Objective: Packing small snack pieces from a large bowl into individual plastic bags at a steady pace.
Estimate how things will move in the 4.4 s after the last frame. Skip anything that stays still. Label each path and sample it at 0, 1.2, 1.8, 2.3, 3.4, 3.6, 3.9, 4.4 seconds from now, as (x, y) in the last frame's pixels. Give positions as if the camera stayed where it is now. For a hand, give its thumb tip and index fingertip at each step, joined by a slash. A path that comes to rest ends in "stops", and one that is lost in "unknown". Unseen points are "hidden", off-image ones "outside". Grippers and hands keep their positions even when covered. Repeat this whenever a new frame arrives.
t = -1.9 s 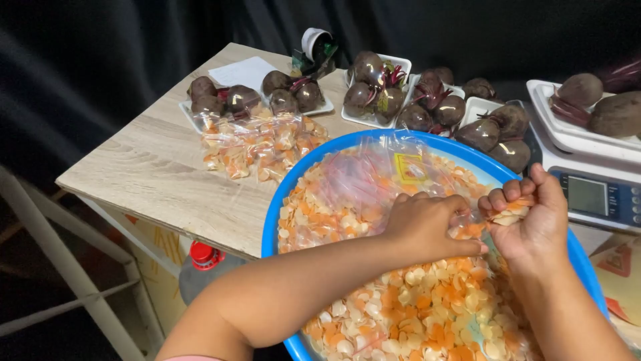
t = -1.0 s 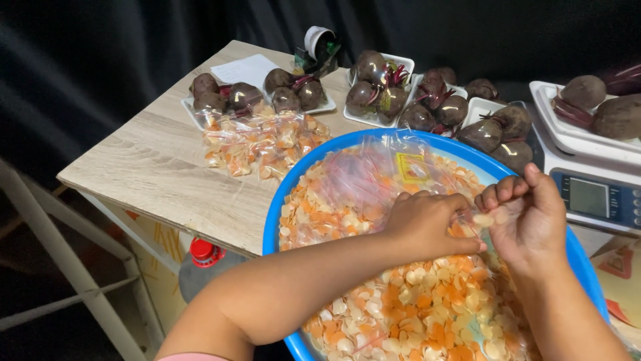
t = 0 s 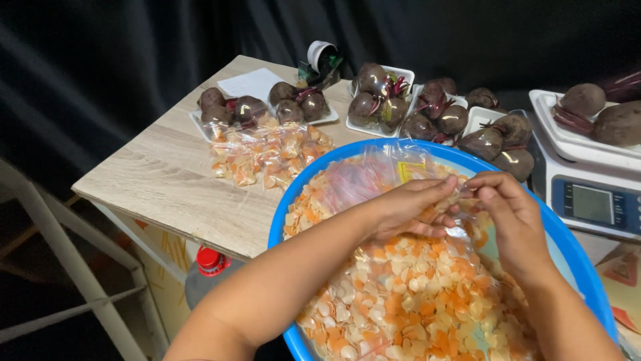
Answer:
small clear plastic snack bag: (448, 204) (311, 141) (305, 142) (291, 139) (297, 145) hidden hidden hidden
small clear plastic snack bag: hidden hidden hidden hidden (442, 191) (462, 204) (454, 214) (449, 215)
left hand: (456, 178)/(470, 192) (328, 115)/(328, 116) (291, 150)/(299, 135) (270, 114)/(275, 104) (438, 169)/(430, 162) (484, 205)/(454, 205) (454, 211)/(451, 207) (447, 207)/(442, 205)
right hand: (482, 189)/(470, 187) (518, 183)/(520, 175) (486, 206)/(481, 206) (466, 218)/(457, 209) (475, 201)/(479, 185) (468, 200)/(474, 186) (455, 207)/(450, 200) (457, 207)/(449, 205)

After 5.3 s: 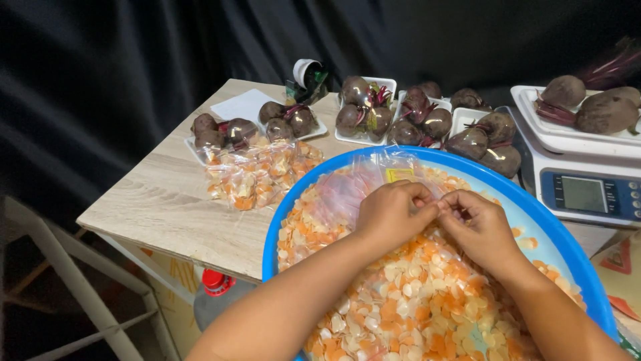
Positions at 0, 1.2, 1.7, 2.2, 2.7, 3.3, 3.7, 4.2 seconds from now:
small clear plastic snack bag: (437, 209) (438, 214) (443, 211) (441, 219) (441, 220) (417, 195) (418, 196) (452, 235)
handful of orange and white snack pieces: hidden hidden hidden hidden hidden hidden (439, 241) (501, 207)
left hand: (436, 210)/(426, 208) (439, 211)/(414, 222) (430, 217)/(428, 214) (445, 236)/(450, 194) (455, 238)/(451, 196) (436, 206)/(419, 176) (430, 214)/(420, 183) (472, 258)/(458, 231)
right hand: (438, 213)/(438, 209) (444, 209)/(447, 214) (454, 209)/(457, 214) (444, 211)/(453, 222) (445, 212)/(457, 223) (423, 267)/(424, 236) (430, 258)/(422, 249) (517, 175)/(508, 186)

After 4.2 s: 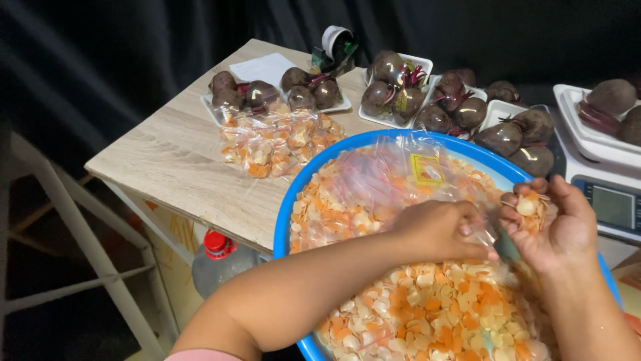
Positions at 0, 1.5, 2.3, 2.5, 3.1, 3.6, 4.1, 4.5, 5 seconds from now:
small clear plastic snack bag: (478, 232) (485, 242) (483, 237) (487, 237) (471, 210) (465, 212) (462, 204) (454, 208) (479, 196)
handful of orange and white snack pieces: (530, 210) (536, 221) (517, 230) (503, 236) hidden hidden hidden hidden hidden
left hand: (499, 259)/(482, 228) (506, 267)/(493, 231) (501, 263)/(488, 230) (501, 264)/(492, 225) (481, 185)/(493, 210) (482, 188)/(492, 210) (472, 179)/(486, 190) (476, 186)/(490, 193) (483, 212)/(492, 211)
right hand: (554, 179)/(542, 189) (569, 182)/(550, 197) (555, 187)/(531, 198) (569, 188)/(540, 197) (518, 191)/(512, 181) (492, 200)/(494, 195) (527, 194)/(525, 188) (476, 211)/(470, 206) (509, 192)/(506, 196)

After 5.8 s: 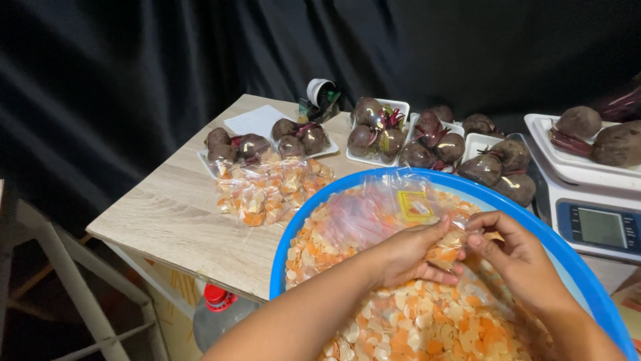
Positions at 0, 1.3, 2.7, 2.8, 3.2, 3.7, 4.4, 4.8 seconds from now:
small clear plastic snack bag: (448, 245) (448, 259) hidden hidden hidden hidden hidden hidden
small clear plastic snack bag: hidden hidden hidden hidden (447, 226) (446, 230) (444, 244) (439, 239)
left hand: (454, 215)/(465, 226) (469, 239)/(472, 248) (421, 227)/(426, 218) (423, 230)/(427, 222) (423, 227)/(430, 220) (424, 227)/(431, 221) (441, 237)/(445, 238) (445, 238)/(447, 231)
right hand: (471, 236)/(468, 232) (472, 242)/(469, 244) (464, 249)/(468, 228) (470, 247)/(468, 238) (487, 239)/(477, 225) (478, 239)/(474, 240) (457, 241)/(450, 246) (450, 243)/(452, 250)

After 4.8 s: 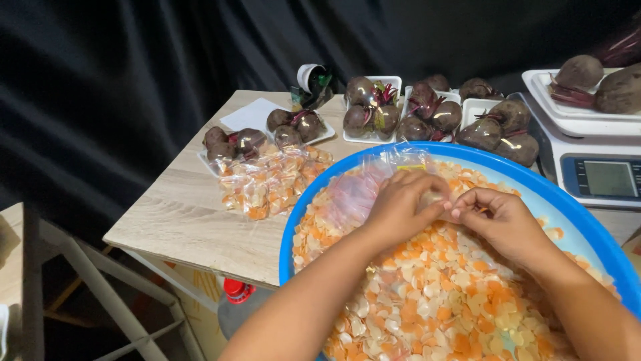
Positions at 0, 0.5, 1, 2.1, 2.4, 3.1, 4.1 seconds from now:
left hand: (445, 206)/(447, 199) (445, 209)/(441, 207) (442, 212)/(437, 212) (442, 212)/(428, 216) (444, 223)/(433, 224) (451, 233)/(461, 194) (448, 234)/(448, 202)
right hand: (452, 211)/(455, 217) (454, 214)/(454, 217) (453, 219)/(451, 217) (454, 213)/(454, 218) (453, 221)/(456, 216) (450, 218)/(454, 201) (555, 216)/(559, 183)

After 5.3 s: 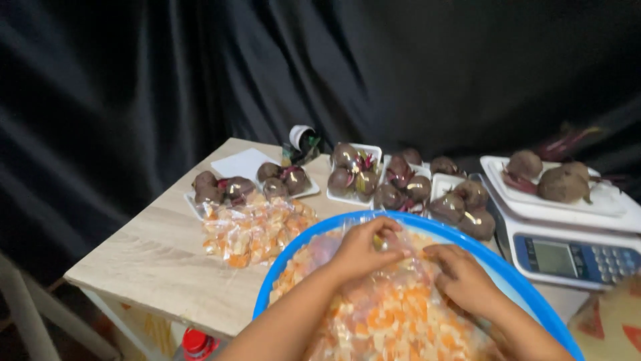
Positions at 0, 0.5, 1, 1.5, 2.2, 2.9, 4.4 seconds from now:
small clear plastic snack bag: (393, 244) (408, 259) (419, 273) (423, 279) (423, 281) (423, 283) (403, 263)
handful of orange and white snack pieces: hidden hidden (457, 257) (463, 257) (456, 267) (452, 270) hidden
left hand: (407, 254)/(399, 232) (424, 276)/(419, 250) (431, 289)/(427, 265) (434, 295)/(429, 274) (431, 301)/(425, 280) (431, 301)/(425, 279) (407, 237)/(424, 254)
right hand: (445, 280)/(424, 252) (434, 289)/(429, 283) (464, 236)/(451, 239) (467, 228)/(463, 240) (462, 230)/(451, 241) (465, 229)/(455, 242) (421, 258)/(419, 257)

